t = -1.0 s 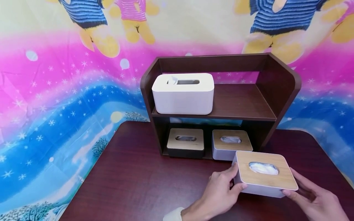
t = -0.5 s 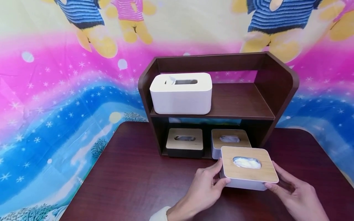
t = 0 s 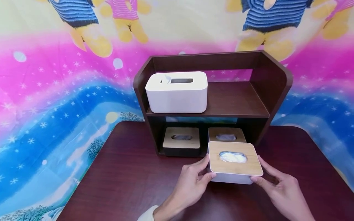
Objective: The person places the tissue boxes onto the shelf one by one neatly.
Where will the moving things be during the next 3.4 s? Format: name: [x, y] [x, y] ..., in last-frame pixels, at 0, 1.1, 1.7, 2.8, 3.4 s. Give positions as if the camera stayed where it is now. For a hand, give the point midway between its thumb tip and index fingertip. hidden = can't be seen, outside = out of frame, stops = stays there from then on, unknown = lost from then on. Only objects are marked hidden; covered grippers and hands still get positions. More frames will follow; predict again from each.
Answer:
white tissue box with wooden lid: [235, 162] [240, 140] [246, 126] [247, 98] hidden
left hand: [216, 164] [216, 139] [220, 124] [222, 93] unknown
right hand: [256, 166] [270, 143] [280, 128] [279, 93] unknown

